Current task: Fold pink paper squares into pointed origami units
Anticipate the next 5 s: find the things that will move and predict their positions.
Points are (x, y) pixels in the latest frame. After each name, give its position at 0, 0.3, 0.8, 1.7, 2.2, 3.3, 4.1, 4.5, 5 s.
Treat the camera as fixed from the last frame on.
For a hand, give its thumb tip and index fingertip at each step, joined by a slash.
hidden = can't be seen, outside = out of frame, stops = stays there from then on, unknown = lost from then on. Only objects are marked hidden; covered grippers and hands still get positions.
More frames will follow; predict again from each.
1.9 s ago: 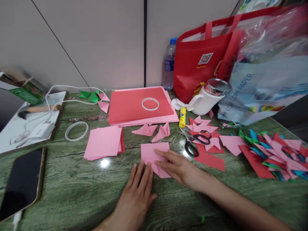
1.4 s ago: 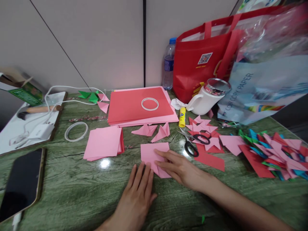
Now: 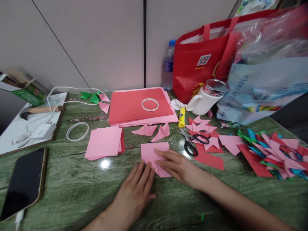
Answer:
pink origami paper square: (155, 158) (156, 159) (156, 160) (157, 177) (157, 179) (156, 182) stops
left hand: (156, 194)/(154, 171) (156, 192)/(150, 167) (159, 203)/(155, 171) (151, 197)/(151, 185) (145, 183)/(145, 180) (144, 181)/(148, 172) (144, 184)/(155, 176) (144, 185)/(154, 179) (144, 182)/(154, 178)
right hand: (164, 167)/(155, 164) (164, 168)/(155, 164) (163, 169)/(156, 165) (158, 159)/(153, 154) (159, 162)/(152, 151) (158, 171)/(154, 171) stops

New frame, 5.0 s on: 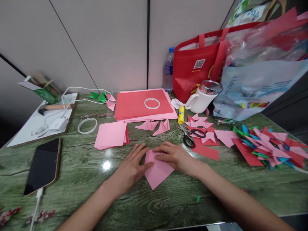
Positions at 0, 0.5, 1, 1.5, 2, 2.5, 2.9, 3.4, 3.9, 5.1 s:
pink origami paper square: (157, 169) (157, 169) (157, 169) (157, 170) (157, 169) (157, 168) (157, 169) (159, 171) (157, 162) (154, 152)
left hand: (146, 167)/(155, 164) (147, 169)/(156, 165) (146, 170)/(157, 164) (144, 169)/(156, 163) (143, 167)/(155, 160) (148, 166)/(154, 162) (148, 164)/(154, 154) (151, 161)/(148, 164) (148, 156)/(145, 159) (147, 162)/(148, 163)
right hand: (160, 159)/(154, 160) (160, 160)/(154, 160) (159, 160)/(153, 160) (162, 161)/(153, 159) (171, 163)/(160, 159) (168, 160)/(164, 154) (161, 158)/(163, 154) (158, 156)/(159, 147) (163, 150)/(162, 142) (159, 164)/(156, 165)

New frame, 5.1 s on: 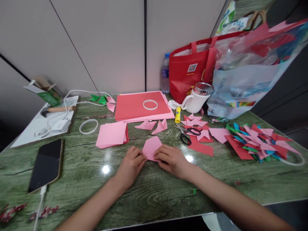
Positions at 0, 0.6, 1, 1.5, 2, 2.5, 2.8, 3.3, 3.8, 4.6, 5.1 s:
pink origami paper square: (153, 149) (152, 148) (152, 147) (152, 147) (151, 147) (152, 147) (151, 147) (151, 147) (151, 148) (156, 149) (158, 153)
left hand: (146, 158)/(147, 159) (144, 156)/(145, 157) (148, 172)/(152, 162) (150, 176)/(152, 162) (149, 176)/(152, 163) (149, 175)/(151, 162) (149, 172)/(151, 162) (148, 166)/(149, 157) (160, 176)/(150, 160) (164, 190)/(153, 154) (154, 196)/(159, 159)
right hand: (157, 160)/(155, 161) (157, 154)/(153, 156) (156, 155)/(153, 155) (158, 153)/(155, 154) (157, 152)/(155, 153) (157, 152)/(155, 153) (157, 151)/(155, 153) (157, 151)/(154, 153) (158, 153)/(155, 155) (174, 169)/(169, 159) (163, 142)/(158, 140)

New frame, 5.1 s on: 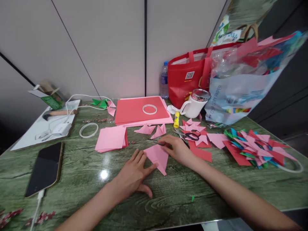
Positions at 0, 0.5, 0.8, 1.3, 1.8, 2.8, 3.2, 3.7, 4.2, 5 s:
pink origami paper square: (157, 158) (156, 165) (155, 167) stops
left hand: (153, 202)/(159, 164) (146, 183)/(149, 161) (148, 179)/(150, 162) (148, 177)/(150, 163) (147, 176)/(151, 161) (146, 174)/(149, 162) (147, 174)/(149, 161) (147, 174)/(151, 162) (145, 171)/(151, 164) (145, 171)/(151, 165)
right hand: (163, 147)/(158, 145) (156, 154)/(154, 153) (155, 158)/(150, 158) (159, 165)/(150, 159) (159, 166)/(149, 160) (159, 168)/(151, 163) stops

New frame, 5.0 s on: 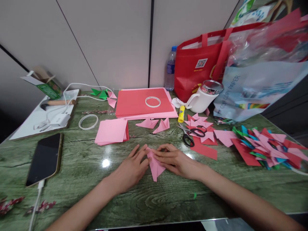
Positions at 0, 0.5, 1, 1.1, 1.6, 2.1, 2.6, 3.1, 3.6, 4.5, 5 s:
right hand: (161, 166)/(151, 159) (161, 166)/(152, 160) (161, 166)/(151, 159) (161, 166)/(152, 159) (161, 166)/(152, 157) (160, 166)/(152, 158) (161, 166)/(152, 158) (161, 166)/(152, 158) (161, 165)/(152, 158) (153, 156)/(144, 152) (153, 155)/(144, 151)

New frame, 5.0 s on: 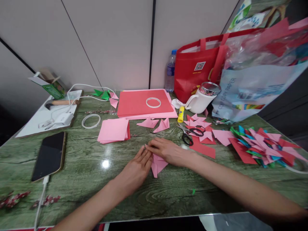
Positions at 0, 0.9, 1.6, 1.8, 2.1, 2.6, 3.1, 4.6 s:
pink origami paper square: (157, 163) (158, 162) (157, 161) (157, 161) (157, 161) (157, 160) (156, 159) (148, 157)
left hand: (145, 167)/(154, 156) (144, 167)/(155, 157) (144, 168)/(155, 157) (145, 167)/(155, 156) (145, 167)/(154, 157) (147, 165)/(155, 158) (148, 163)/(153, 158) (147, 149)/(146, 154)
right hand: (154, 153)/(144, 149) (153, 150)/(144, 147) (158, 153)/(153, 153) (159, 156)/(157, 154) (169, 162)/(169, 162) (177, 160)/(171, 163) (155, 159)/(155, 150) (151, 156)/(153, 153)

